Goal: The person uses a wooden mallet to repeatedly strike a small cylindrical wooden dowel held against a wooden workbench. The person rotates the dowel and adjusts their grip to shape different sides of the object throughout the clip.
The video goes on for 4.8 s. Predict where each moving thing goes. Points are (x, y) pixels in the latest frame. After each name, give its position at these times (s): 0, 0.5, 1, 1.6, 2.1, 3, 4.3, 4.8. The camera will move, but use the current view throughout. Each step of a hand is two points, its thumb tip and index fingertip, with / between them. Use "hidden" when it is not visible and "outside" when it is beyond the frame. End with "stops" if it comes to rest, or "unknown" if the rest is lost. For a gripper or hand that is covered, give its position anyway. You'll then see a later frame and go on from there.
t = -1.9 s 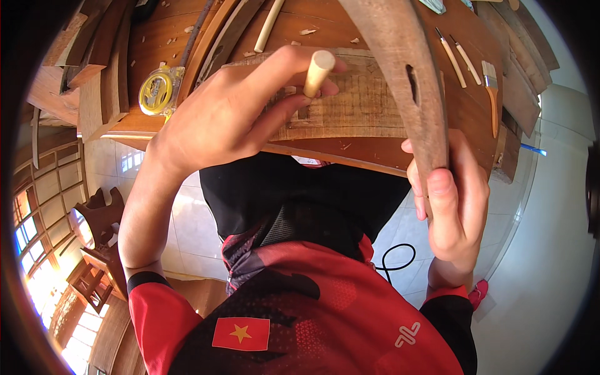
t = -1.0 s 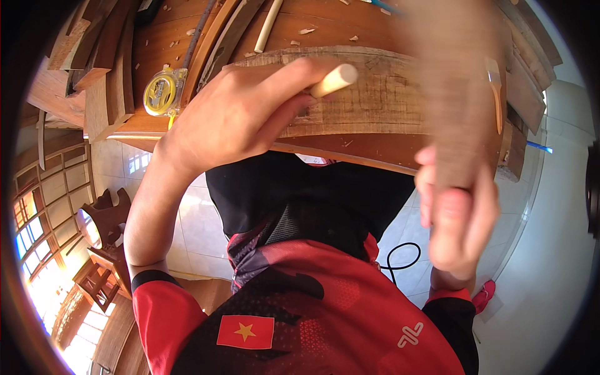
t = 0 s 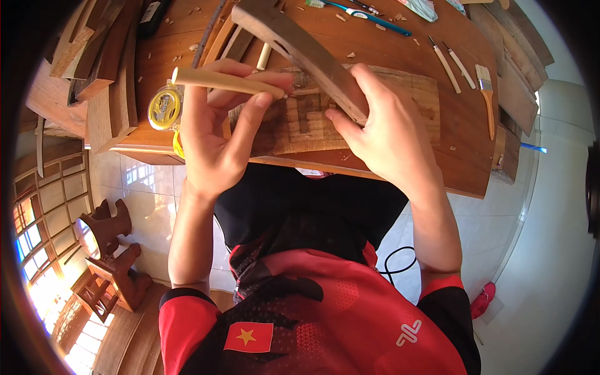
small chisel with pale cylindrical wooden handle: (236, 83) (374, 85) (386, 94) (386, 98) (383, 101) (387, 97) (389, 119) (387, 120)
long brown wooden stick mallet: (314, 64) (429, 81) (448, 98) (451, 98) (451, 101) (471, 136) (441, 184) (429, 181)
left hand: (262, 94)/(249, 69) (344, 106)/(363, 81) (356, 106)/(377, 96) (353, 108)/(374, 97) (349, 110)/(372, 98) (349, 104)/(372, 91) (348, 111)/(370, 107) (350, 113)/(368, 108)
right hand: (336, 110)/(354, 83) (382, 87)/(402, 85) (408, 89)/(407, 77) (409, 95)/(402, 77) (404, 97)/(399, 80) (470, 159)/(440, 143) (437, 201)/(417, 190) (433, 199)/(412, 191)

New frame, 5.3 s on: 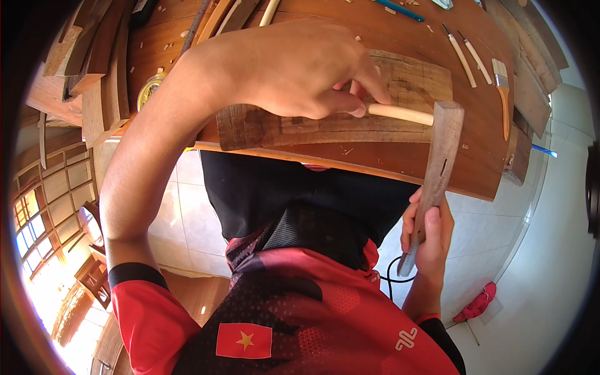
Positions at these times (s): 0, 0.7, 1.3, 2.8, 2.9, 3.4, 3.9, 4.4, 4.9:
small chisel with pale cylindrical wooden handle: (393, 112) (389, 112) (390, 106) (382, 98) (378, 99) (376, 96) (378, 96) (264, 45) (206, 88)
long brown wooden stick mallet: (435, 186) (429, 188) (453, 187) (450, 160) (430, 161) (452, 157) (457, 150) (448, 122) (322, 53)
left hand: (352, 105)/(372, 99) (353, 107)/(368, 97) (357, 106)/(374, 95) (356, 104)/(366, 91) (354, 105)/(365, 91) (351, 101)/(362, 90) (343, 99)/(358, 86) (262, 78)/(274, 60) (222, 110)/(225, 88)
right hand: (438, 204)/(416, 197) (433, 206)/(408, 202) (452, 196)/(424, 193) (455, 170)/(424, 175) (440, 170)/(411, 179) (456, 161)/(419, 168) (469, 154)/(432, 159) (418, 148)/(416, 144) (314, 107)/(337, 86)

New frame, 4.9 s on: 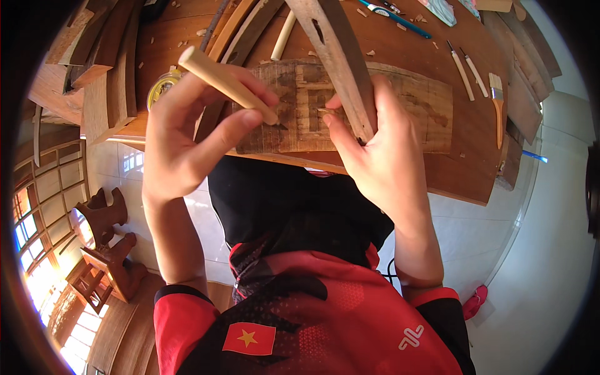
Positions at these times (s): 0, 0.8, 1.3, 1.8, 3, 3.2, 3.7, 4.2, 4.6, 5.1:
small chisel with pale cylindrical wooden handle: (236, 91) (244, 108) (251, 103) (249, 105) (379, 70) (379, 83) (420, 104) (410, 117) (412, 140) (422, 138)
long brown wooden stick mallet: (343, 66) (347, 59) (324, 58) (320, 62) (428, 82) (438, 83) (477, 107) (476, 109) (482, 122) (488, 122)
left hand: (253, 115)/(255, 92) (261, 133)/(263, 109) (266, 130)/(267, 106) (265, 131)/(265, 106) (343, 98)/(344, 76) (295, 114)/(316, 98) (301, 144)/(316, 115) (308, 206)/(324, 149) (315, 194)/(328, 140) (243, 83)/(250, 74)
right hand: (332, 117)/(355, 98) (340, 107)/(355, 90) (333, 108)/(352, 84) (330, 115)/(346, 94) (368, 69)/(382, 75) (381, 70)/(389, 73) (436, 92)/(432, 89) (429, 118)/(429, 110) (431, 144)/(431, 127) (446, 144)/(441, 120)

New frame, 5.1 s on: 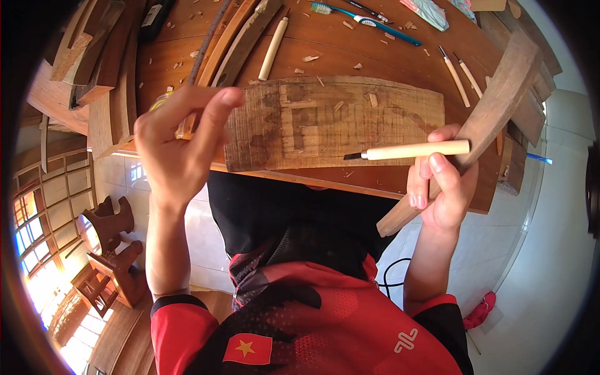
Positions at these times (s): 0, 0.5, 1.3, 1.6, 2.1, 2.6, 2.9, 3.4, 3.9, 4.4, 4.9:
small chisel with pale cylindrical wooden handle: (408, 151) (393, 106) (354, 54) (393, 89) (383, 99) (383, 96) (383, 101) (368, 105) (371, 96) (372, 87) (377, 93)
long brown wooden stick mallet: (478, 129) (458, 95) (445, 104) (463, 143) (444, 162) (435, 166) (439, 167) (465, 181) (454, 184) (456, 167) (461, 175)
left hand: (229, 106)/(235, 97) (331, 102)/(345, 89) (333, 84)/(342, 65) (356, 105)/(374, 90) (346, 105)/(368, 94) (347, 103)/(364, 94) (343, 107)/(362, 99) (339, 111)/(359, 102) (344, 107)/(359, 100) (345, 100)/(355, 93) (347, 102)/(357, 94)
right hand: (433, 155)/(428, 131) (424, 107)/(405, 84) (459, 111)/(415, 92) (479, 152)/(440, 139) (460, 175)/(422, 164) (449, 182)/(413, 172) (449, 189)/(413, 176) (470, 199)/(441, 175) (460, 200)/(442, 184) (452, 179)/(432, 156) (458, 180)/(437, 155)

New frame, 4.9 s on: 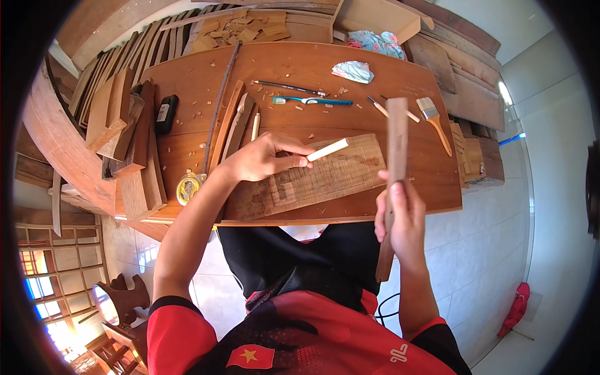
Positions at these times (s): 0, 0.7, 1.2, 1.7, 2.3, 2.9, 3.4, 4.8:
long brown wooden stick mallet: (396, 183) (384, 194) (397, 191) (391, 193) (380, 203) (371, 208) (382, 202) (368, 198)
right hand: (392, 187)/(375, 178) (377, 199)/(363, 197) (386, 199)/(373, 200) (386, 200)/(370, 194) (386, 206)/(369, 202) (373, 213)/(360, 209) (375, 207)/(361, 204) (370, 200)/(356, 200)

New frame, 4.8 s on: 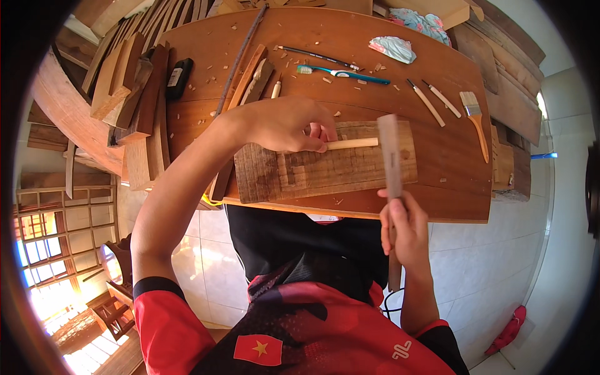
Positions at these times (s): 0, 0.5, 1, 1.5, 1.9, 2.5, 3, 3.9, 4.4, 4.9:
small chisel with pale cylindrical wooden handle: (348, 144) (347, 144) (345, 144) (346, 145) (342, 144) (346, 145) (345, 145) (341, 144) (336, 140) (285, 118)
long brown wooden stick mallet: (395, 195) (398, 193) (403, 193) (410, 195) (385, 199) (402, 199) (386, 201) (386, 195) stops
left hand: (324, 147)/(327, 141) (324, 147)/(327, 141) (321, 147)/(324, 143) (320, 148)/(323, 143) (320, 147)/(322, 143) (327, 152)/(324, 143) (326, 151)/(321, 143) (325, 152)/(322, 144) (319, 152)/(319, 143) (282, 136)/(288, 130)
right hand: (397, 198)/(380, 195) (398, 198)/(382, 195) (396, 199)/(381, 197) (397, 199)/(381, 198) (387, 203)/(372, 204) (390, 205)/(373, 205) (398, 203)/(380, 202) (388, 202)/(371, 203) (390, 204)/(370, 203) (391, 198)/(368, 197)

